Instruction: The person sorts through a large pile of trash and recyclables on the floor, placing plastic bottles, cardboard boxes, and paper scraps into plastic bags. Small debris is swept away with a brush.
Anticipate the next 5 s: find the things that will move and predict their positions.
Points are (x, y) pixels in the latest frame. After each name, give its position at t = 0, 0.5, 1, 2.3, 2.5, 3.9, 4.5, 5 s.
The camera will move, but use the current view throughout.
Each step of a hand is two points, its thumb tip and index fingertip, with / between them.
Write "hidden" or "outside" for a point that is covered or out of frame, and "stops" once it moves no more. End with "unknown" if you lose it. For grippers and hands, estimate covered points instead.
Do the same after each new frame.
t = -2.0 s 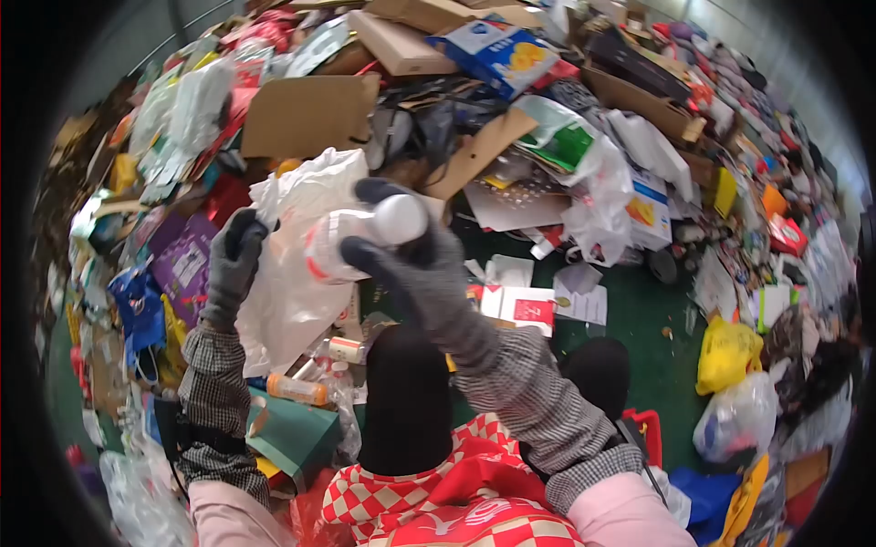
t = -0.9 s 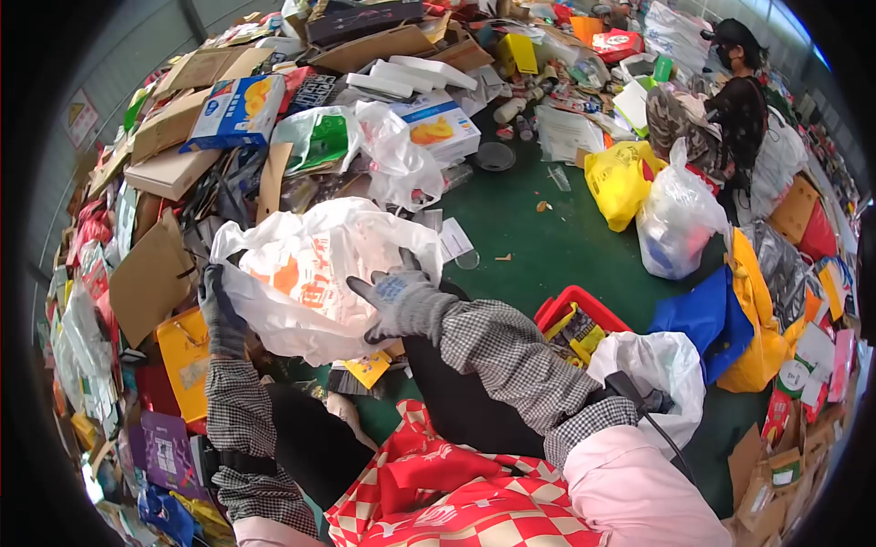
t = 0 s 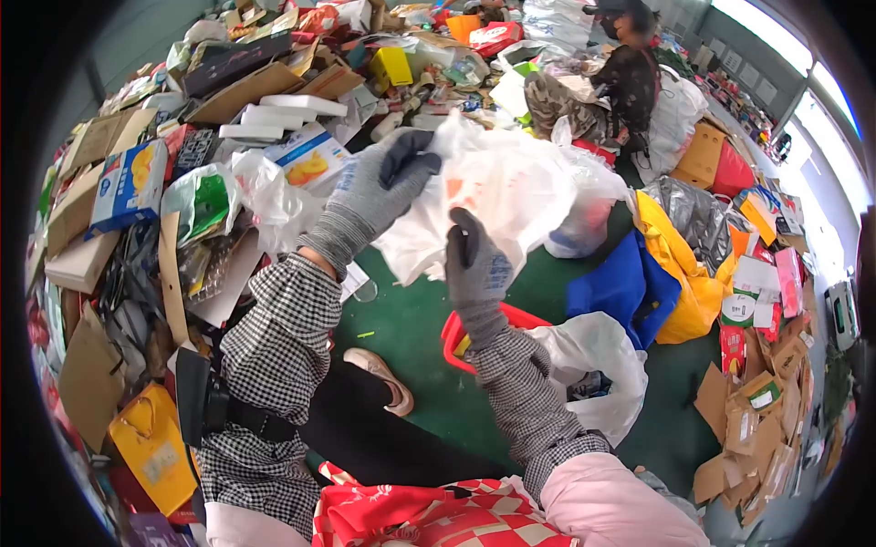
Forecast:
white plastic bag with orange print: (479, 191) (513, 242) hidden hidden hidden hidden hidden hidden
small red and white carton: (305, 341) (305, 341) (305, 341) (295, 374) (308, 343) stops
round clear lid with red label: hidden hidden hidden (268, 380) hidden (229, 395) (236, 385) (237, 427)
clear rectangular plastic lid: hidden (236, 396) (236, 396) (236, 396) (236, 396) hidden (224, 362) (220, 404)
clear plastic tub: hidden hidden hidden hidden hidden hidden (234, 473) (231, 426)
left hand: (419, 166)/(422, 141) (160, 382)/(156, 361) (133, 418)/(132, 405) (122, 456)/(121, 439) (122, 460)/(120, 442) (249, 470)/(239, 469) (227, 477)/(217, 468) (270, 456)/(265, 446)
right hand: (457, 235)/(463, 217) (438, 264)/(446, 248) (280, 355)/(288, 353) (273, 380)/(259, 370) (283, 386)/(268, 371) (240, 381)/(241, 380) (242, 368)/(244, 368) (239, 407)/(231, 386)

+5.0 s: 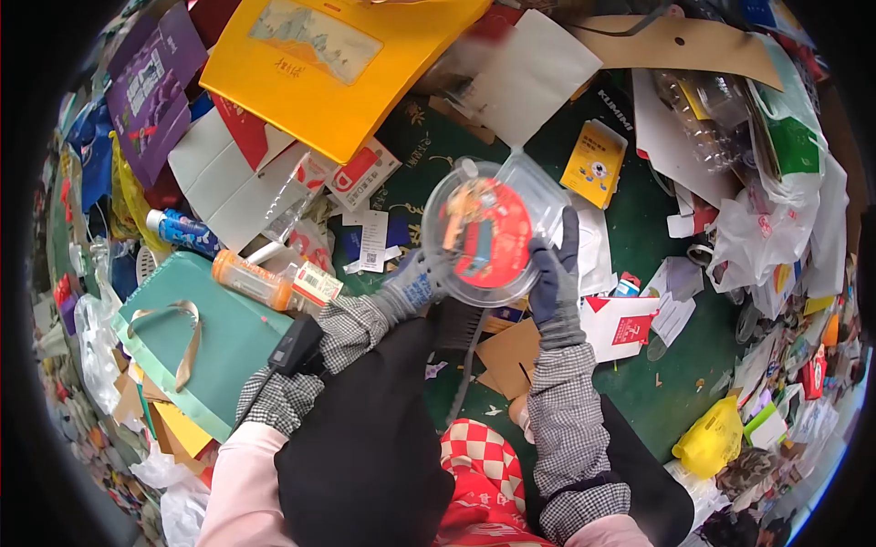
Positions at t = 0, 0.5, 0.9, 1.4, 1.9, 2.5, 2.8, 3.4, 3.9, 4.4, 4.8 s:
round clear lid with red label: (485, 234) (459, 243) (450, 281) (372, 308) (372, 261) (356, 244) (269, 322) outside outside outside outside
clear rectangular plastic lid: (531, 198) (483, 215) (473, 247) (381, 272) (380, 226) (371, 209) (288, 250) outside outside hidden hidden
clear plastic tub: (465, 185) (465, 183) (463, 197) (382, 204) (369, 202) (351, 187) (285, 203) (195, 505) outside hidden hidden
clear plastic jar: hidden hidden hidden hidden (462, 91) (349, 252) (312, 293) (270, 530) outside hidden hidden
left hand: (437, 286)/(453, 276) (441, 243)/(426, 224) (434, 277)/(439, 257) (387, 296)/(387, 272) (381, 286)/(373, 266) (355, 278)/(349, 255) (298, 311)/(298, 281) (261, 545)/(256, 513) outside outside outside
right hand: (539, 255)/(567, 215) (500, 251)/(527, 226) (500, 271)/(493, 257) (499, 249)/(507, 225) (458, 120)/(494, 93) (351, 316)/(383, 248) (399, 364)/(421, 279) (565, 403)/(567, 357) (457, 342)/(446, 292) (502, 279)/(495, 232) (464, 322)/(447, 285)

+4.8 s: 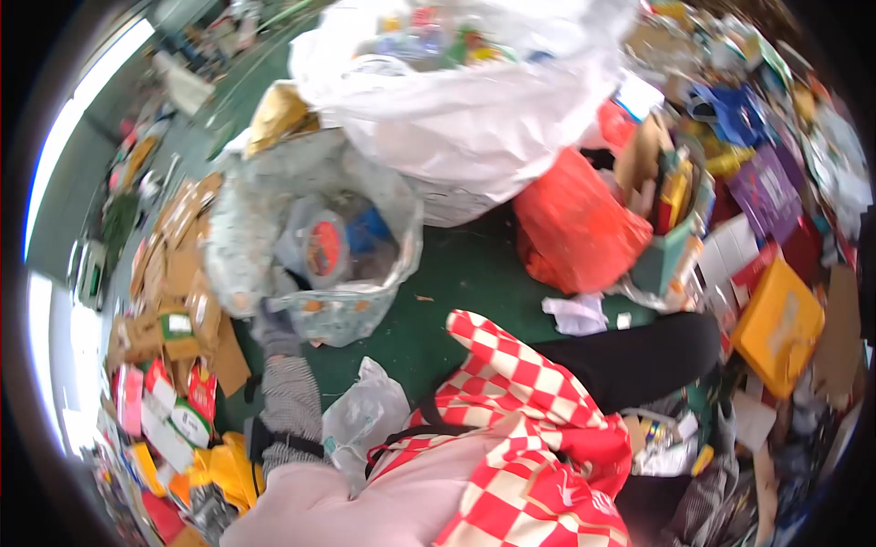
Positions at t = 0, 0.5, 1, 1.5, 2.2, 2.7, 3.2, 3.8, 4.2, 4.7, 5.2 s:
clear C100 bottle: (681, 312) (681, 312) (681, 312) (681, 312) (688, 338) (693, 359) (696, 296) (728, 321) (810, 296) (412, 3) hidden
clear bottle with red label: (720, 304) (720, 304) (720, 304) (720, 304) (718, 313) (687, 373) (686, 352) (729, 373) (831, 325) outside hidden
orange plastic bottle: (687, 263) (687, 263) (687, 263) (687, 263) (687, 263) (687, 263) (695, 265) (739, 317) (841, 224) outside hidden
large white woven sack: (458, 109) (458, 109) (458, 109) (458, 109) (458, 109) (458, 109) (458, 109) (458, 109) (458, 109) (458, 109) (481, 73)
gray translucent bag: (315, 239) (359, 250) (415, 247) stops
left hand: (264, 299)/(264, 295) (342, 294)/(352, 286) (649, 275)/(645, 257) (693, 299)/(708, 287) (713, 330)/(714, 311) (709, 351)/(699, 361) (710, 302)/(697, 278) (741, 308)/(733, 323) (817, 323)/(830, 221) outside (498, 68)/outside
right hand: (717, 406)/(721, 396) (720, 415)/(734, 403) (743, 425)/(758, 411) (728, 450)/(743, 440) (722, 437)/(733, 427) (698, 375)/(700, 389) (685, 357)/(694, 369) (725, 381)/(731, 372) (794, 377)/(793, 355) outside outside

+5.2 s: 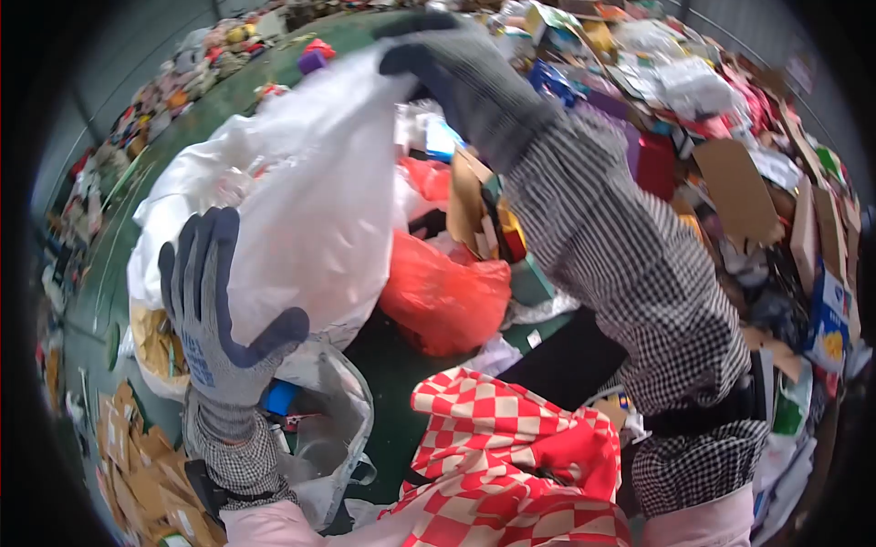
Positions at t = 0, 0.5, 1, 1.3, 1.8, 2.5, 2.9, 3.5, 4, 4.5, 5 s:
large white woven sack: (287, 219) (302, 190) (329, 196) (335, 219) (363, 189) stops
yellow gift bag: (665, 263) (665, 263) (665, 263) (665, 263) (665, 263) (660, 278) (702, 253) (680, 218) stops
translucent plastic bag with red lettering: (562, 289) (562, 289) (562, 289) (562, 289) (562, 289) (562, 289) (562, 289) (562, 289) (600, 299) (702, 293) (783, 303)
white tube: (584, 254) (584, 254) (584, 254) (584, 254) (584, 254) (584, 254) (584, 254) (584, 254) (584, 254) (630, 255) (621, 325)
left hand: (275, 282)/(216, 210) (238, 131)/(236, 120) (322, 84)/(311, 75) (351, 119)/(338, 104) (698, 243)/(707, 208) (681, 218)/(670, 196) (576, 266)/(569, 239) (580, 310)/(581, 285) (619, 309)/(619, 301) (578, 306)/(583, 288) (707, 288)/(721, 256)
right hand: (370, 66)/(363, 57) (682, 154)/(662, 125) (750, 277)/(743, 262) (746, 333)/(744, 325) (584, 403)/(583, 408) (652, 316)/(651, 316) (697, 299)/(696, 298) (603, 316)/(602, 319) (642, 302)/(626, 303) (760, 276)/(762, 266) (833, 290)/(832, 281)

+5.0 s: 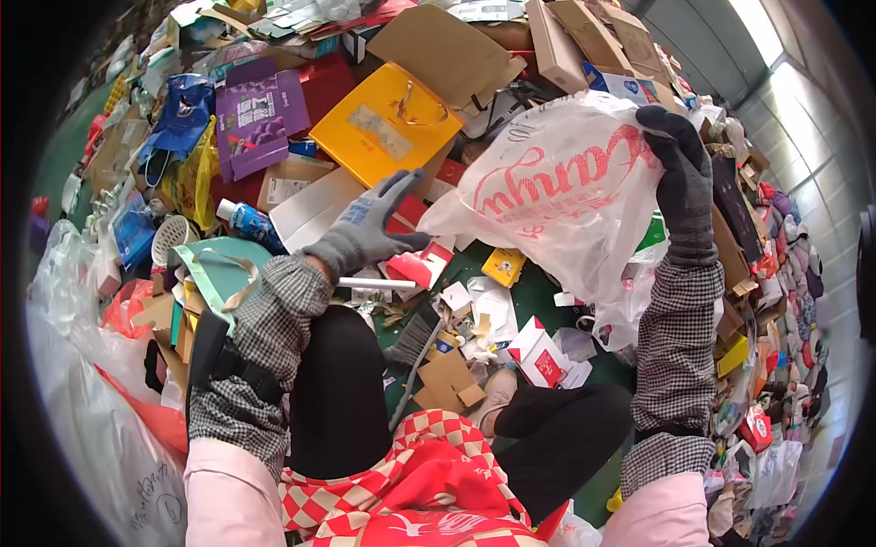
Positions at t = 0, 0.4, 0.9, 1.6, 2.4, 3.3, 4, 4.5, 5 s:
translucent plastic bag with red lettering: (561, 191) (560, 232) (548, 246) (217, 154) hidden hidden hidden hidden hidden
left hand: (420, 238)/(417, 178) (449, 185)/(447, 171) (502, 283)/(490, 210) (228, 171)/(225, 156) (326, 197)/(314, 172) (523, 269)/(519, 229) (498, 334)/(513, 304) (497, 322)/(504, 282) (380, 256)/(408, 219)
right hand: (658, 132)/(646, 118) (670, 235)/(668, 209) (571, 274)/(565, 265) (537, 319)/(525, 311) (500, 329)/(511, 316) (538, 292)/(542, 284) (518, 330)/(521, 298) (571, 288)/(575, 270) (563, 268)/(558, 247)

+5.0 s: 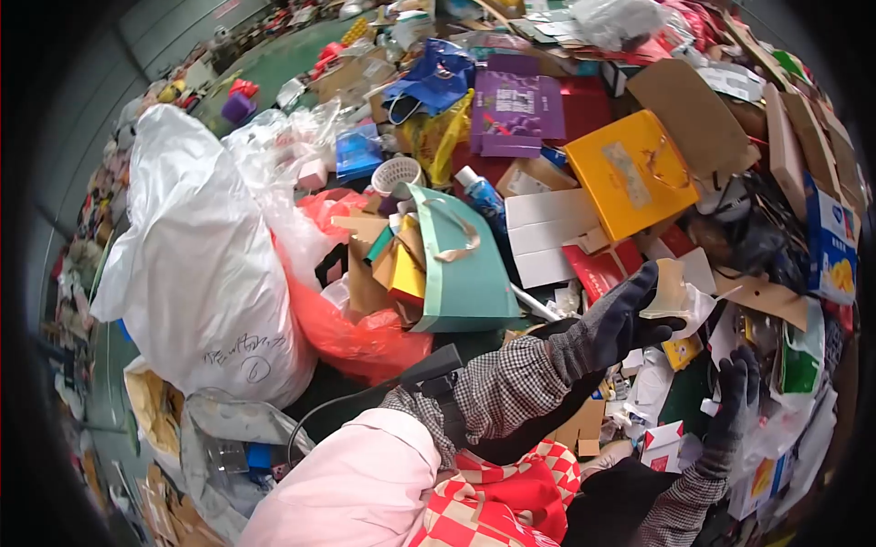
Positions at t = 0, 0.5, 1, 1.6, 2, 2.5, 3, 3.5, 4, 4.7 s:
brown and white cardboard scrap: (680, 298) (379, 254) hidden hidden hidden hidden hidden hidden hidden hidden
flattened white box: (547, 235) (547, 235) (547, 235) (552, 236) (571, 270) (598, 287) (585, 284) (566, 295) stops
flattened red box: (605, 267) (605, 267) (605, 267) (605, 267) (622, 292) (582, 344) (592, 340) (571, 335) (568, 338) (563, 330)
white cardboard sheet: (683, 283) (683, 283) (683, 283) (683, 283) (683, 283) (683, 283) (683, 283) (683, 283) (676, 305) (646, 340)
left hand: (640, 298)/(664, 277) (352, 261)/(366, 249) (470, 299)/(462, 266) (543, 260)/(524, 262) (564, 299)/(566, 297) (553, 334)/(559, 329) (558, 322)/(565, 320) (530, 336)/(535, 331) (543, 331)/(545, 330) (551, 323)/(551, 324)
right hand: (740, 377)/(744, 356) (709, 345)/(710, 329) (709, 363)/(712, 351) (702, 377)/(709, 365) (637, 342)/(646, 332) (633, 362)/(629, 359) (664, 361)/(663, 360) (677, 307)/(681, 319) (698, 305)/(698, 306) (665, 348)/(667, 346)

